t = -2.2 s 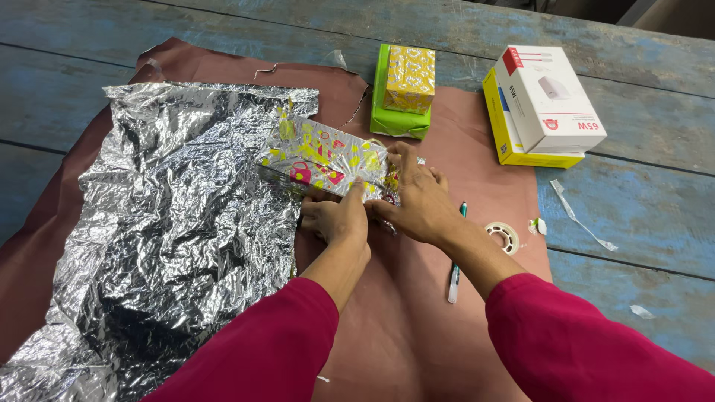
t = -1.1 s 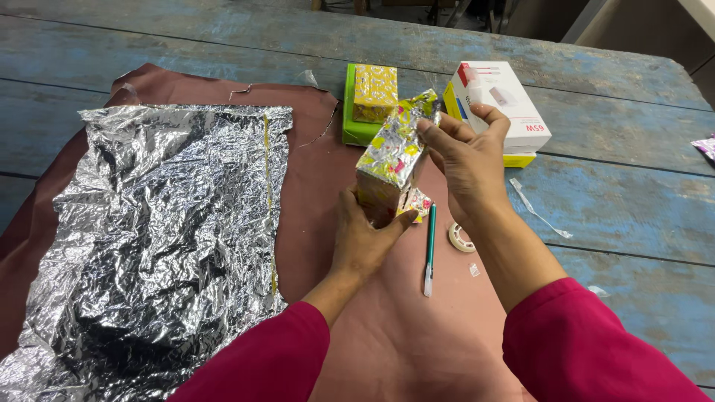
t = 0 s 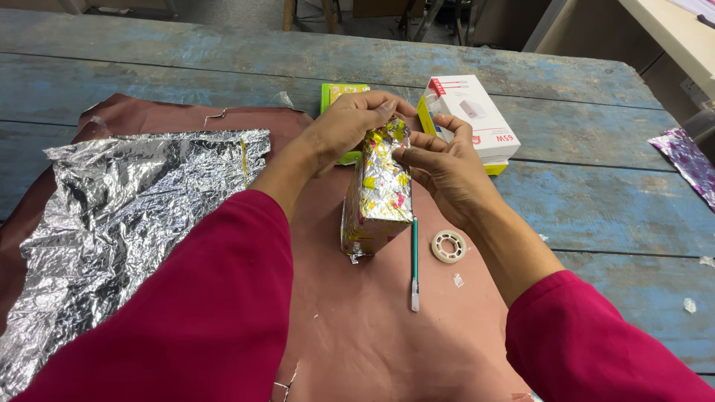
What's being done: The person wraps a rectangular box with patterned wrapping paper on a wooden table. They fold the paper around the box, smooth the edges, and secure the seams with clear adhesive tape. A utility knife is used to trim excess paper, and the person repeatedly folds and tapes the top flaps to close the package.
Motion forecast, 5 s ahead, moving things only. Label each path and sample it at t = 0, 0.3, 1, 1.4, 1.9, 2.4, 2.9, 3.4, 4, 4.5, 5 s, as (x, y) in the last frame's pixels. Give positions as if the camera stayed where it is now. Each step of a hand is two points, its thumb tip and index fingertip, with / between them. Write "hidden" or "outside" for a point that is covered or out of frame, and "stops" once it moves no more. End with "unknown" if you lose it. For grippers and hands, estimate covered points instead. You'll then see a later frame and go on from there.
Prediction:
left hand: (395, 104)/(412, 115) (393, 117)/(399, 122) (399, 92)/(397, 93) (384, 128)/(386, 112) (378, 136)/(381, 108) (377, 143)/(382, 125) (373, 145)/(375, 118) (345, 118)/(325, 114) (369, 154)/(346, 141) stops
right hand: (402, 153)/(435, 116) (399, 153)/(430, 117) (390, 150)/(425, 121) (389, 154)/(427, 124) (391, 153)/(430, 122) (395, 149)/(436, 123) (399, 144)/(434, 123) (393, 146)/(435, 124) (421, 101)/(413, 117) (394, 133)/(389, 139) (395, 136)/(394, 141)

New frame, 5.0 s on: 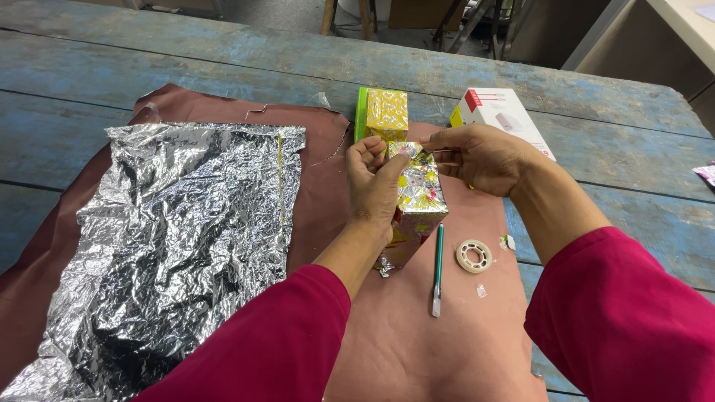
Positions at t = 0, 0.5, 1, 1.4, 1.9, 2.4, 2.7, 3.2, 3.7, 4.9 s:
left hand: (407, 157)/(379, 139) (407, 157)/(379, 140) (406, 157)/(379, 141) (407, 155)/(380, 141) (388, 141)/(385, 142) (402, 146)/(385, 143) (403, 146)/(386, 141) (403, 148)/(383, 141) (403, 147)/(383, 140) (384, 150)/(399, 137)
right hand: (431, 138)/(428, 143) (424, 143)/(423, 147) (419, 147)/(424, 157) (416, 151)/(421, 156) (415, 151)/(417, 155) (417, 154)/(425, 161) (427, 145)/(430, 149) (427, 149)/(432, 146) (425, 151)/(429, 149) (425, 151)/(422, 156)

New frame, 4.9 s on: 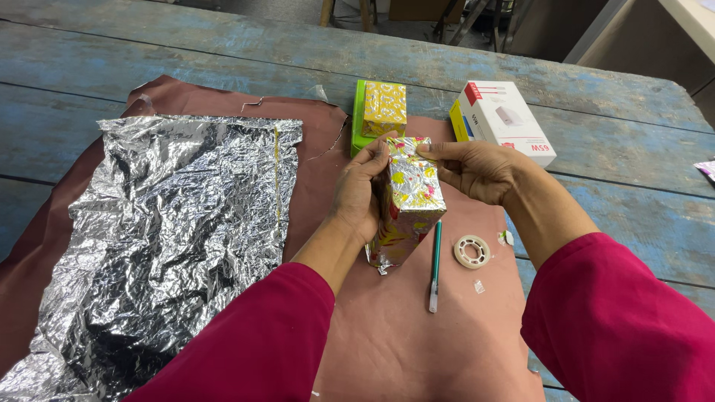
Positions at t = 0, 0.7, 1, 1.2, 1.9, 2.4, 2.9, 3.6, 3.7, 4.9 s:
box wrapped in patterned foil paper: (407, 203) (406, 201) (405, 202) (404, 201) (417, 186) (436, 183) (420, 166) (430, 177) (428, 178) (435, 186)
left hand: (384, 145)/(399, 132) (377, 119)/(408, 135) (406, 135)/(408, 143) (405, 133)/(414, 147) (418, 201)/(410, 164) (426, 198)/(417, 144) (412, 195)/(396, 144) (411, 202)/(405, 156) (416, 205)/(410, 156) (418, 170)/(418, 148)
right hand: (425, 146)/(422, 152) (423, 145)/(425, 152) (435, 143)/(427, 152) (443, 172)/(434, 208) (442, 195)/(438, 178) (429, 217)/(438, 173) (438, 186)/(449, 147) (447, 181)/(456, 126) (443, 187)/(455, 142) (461, 160)/(458, 137)

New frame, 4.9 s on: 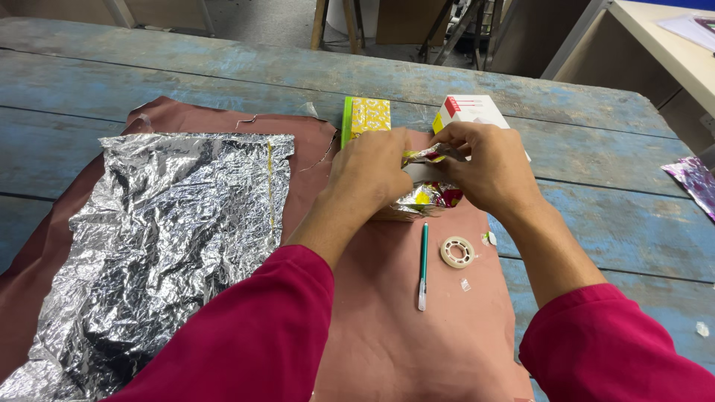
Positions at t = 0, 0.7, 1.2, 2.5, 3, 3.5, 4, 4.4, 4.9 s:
left hand: (402, 173)/(400, 153) (385, 156)/(403, 142) (415, 137)/(399, 149) (410, 142)/(390, 112) (377, 169)/(392, 157) (375, 157)/(394, 156) (395, 139)/(394, 131) (418, 149)/(364, 103) (377, 135)/(394, 86)
right hand: (440, 162)/(437, 142) (431, 177)/(439, 155) (428, 178)/(440, 160) (427, 170)/(448, 153) (434, 183)/(441, 167) (457, 181)/(439, 169) (424, 177)/(442, 149) (438, 162)/(448, 159) (446, 150)/(457, 133)

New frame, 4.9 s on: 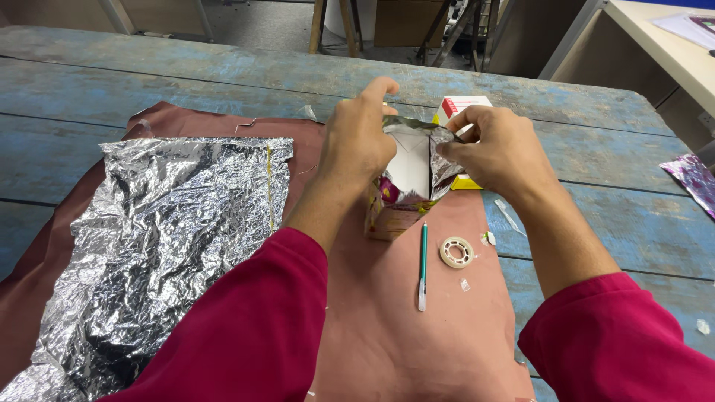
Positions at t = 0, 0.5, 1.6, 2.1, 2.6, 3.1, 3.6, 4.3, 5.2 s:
box wrapped in patterned foil paper: (407, 182) (409, 195) (414, 195) (414, 198) (412, 205) (411, 208) stops
left hand: (373, 137)/(388, 88) (380, 116)/(371, 100) (403, 117)/(372, 129) (398, 159)/(409, 130) (394, 158)/(407, 144) (390, 165)/(401, 156) (388, 164)/(401, 163) (393, 165)/(399, 162) (414, 173)/(394, 168)
right hand: (441, 151)/(452, 134) (450, 159)/(453, 150) (444, 152)/(462, 139) (452, 172)/(448, 146) (461, 181)/(443, 159) (459, 183)/(443, 176) (454, 181)/(444, 177) (438, 166)/(444, 180) (433, 177)/(444, 182)

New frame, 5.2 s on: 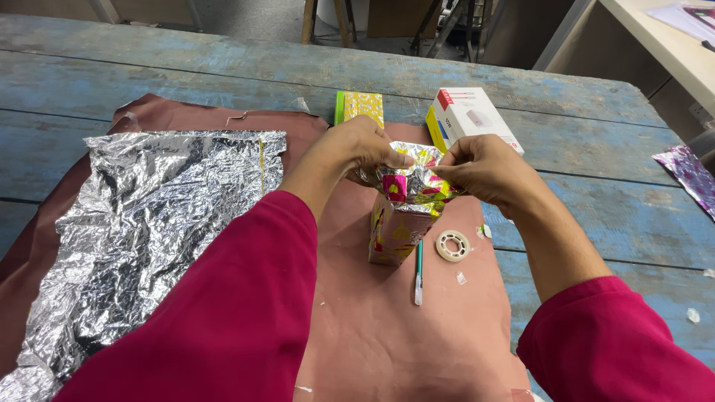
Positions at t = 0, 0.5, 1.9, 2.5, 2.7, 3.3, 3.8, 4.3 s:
left hand: (413, 165)/(393, 160) (410, 169)/(399, 151) (409, 165)/(399, 169) (406, 168)/(397, 173) (406, 168)/(397, 175) (403, 165)/(394, 172) (402, 168)/(394, 173) (441, 93)/(424, 86)
right hand: (433, 169)/(443, 174) (441, 175)/(442, 173) (448, 144)/(442, 166) (445, 174)/(443, 180) (448, 180)/(444, 181) (443, 172)/(436, 174) (435, 179)/(434, 176) (433, 184)/(434, 181)

